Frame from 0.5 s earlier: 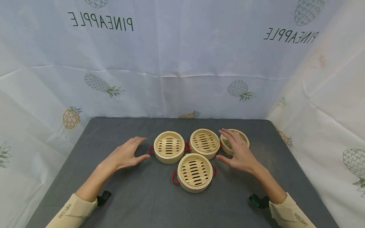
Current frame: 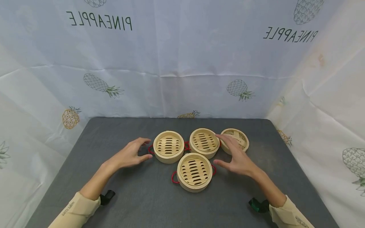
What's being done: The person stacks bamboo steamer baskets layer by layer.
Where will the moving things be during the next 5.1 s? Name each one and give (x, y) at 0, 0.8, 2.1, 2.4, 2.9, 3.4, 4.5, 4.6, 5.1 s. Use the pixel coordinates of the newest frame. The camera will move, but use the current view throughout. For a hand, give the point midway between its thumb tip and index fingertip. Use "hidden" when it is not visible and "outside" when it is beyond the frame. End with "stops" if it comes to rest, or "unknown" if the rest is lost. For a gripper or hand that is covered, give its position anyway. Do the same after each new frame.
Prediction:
right hand: (216, 150) (213, 158) (205, 168) (204, 168) (200, 173) (199, 175) (196, 174) (196, 174) (197, 167)

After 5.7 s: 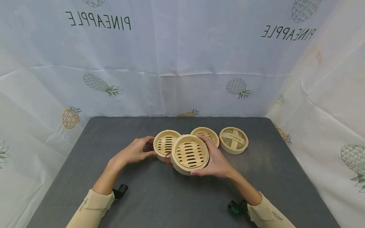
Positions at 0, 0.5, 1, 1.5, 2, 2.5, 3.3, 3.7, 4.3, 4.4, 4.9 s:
bamboo steamer basket with red handles: (190, 154) (189, 148) (189, 145) (187, 142) (183, 140) (180, 139) (174, 138) (172, 138) (170, 137) stops
right hand: (194, 155) (192, 149) (193, 145) (191, 142) (185, 140) (182, 138) (177, 137) (174, 137) (172, 136) stops

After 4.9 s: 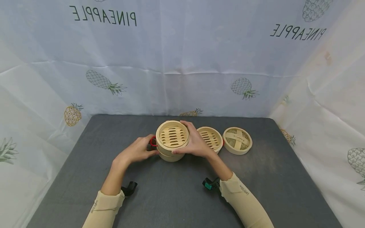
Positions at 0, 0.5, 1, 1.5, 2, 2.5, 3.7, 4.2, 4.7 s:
right hand: (175, 135) (174, 136) (174, 135) (173, 136) (174, 136) (180, 136) (204, 134) (207, 136) (207, 138)

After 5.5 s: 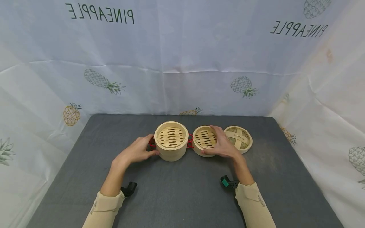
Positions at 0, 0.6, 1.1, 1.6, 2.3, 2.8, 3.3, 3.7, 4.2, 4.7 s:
bamboo steamer basket with red handles: (206, 139) (207, 139) (208, 139) (211, 138) (216, 136) (214, 134) (212, 132) (209, 131) (204, 129) (202, 127)
right hand: (206, 138) (207, 138) (208, 138) (212, 137) (216, 135) (215, 134) (214, 131) (210, 129) (205, 128) (203, 126)

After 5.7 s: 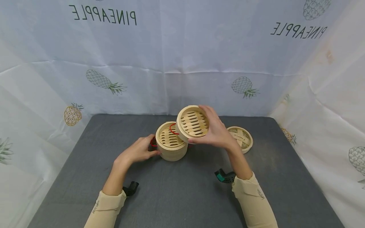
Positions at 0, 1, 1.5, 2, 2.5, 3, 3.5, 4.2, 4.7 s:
bamboo steamer basket with red handles: (193, 124) (187, 124) (184, 124) (179, 124) (174, 125) (173, 127) stops
right hand: (194, 123) (187, 122) (183, 123) (179, 123) (174, 124) (172, 125) (171, 126) stops

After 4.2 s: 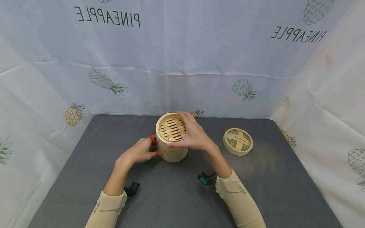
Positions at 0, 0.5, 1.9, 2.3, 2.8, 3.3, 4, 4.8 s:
right hand: (171, 129) (171, 129) (171, 129) (171, 129) (171, 129) (171, 129) (177, 126) (208, 130)

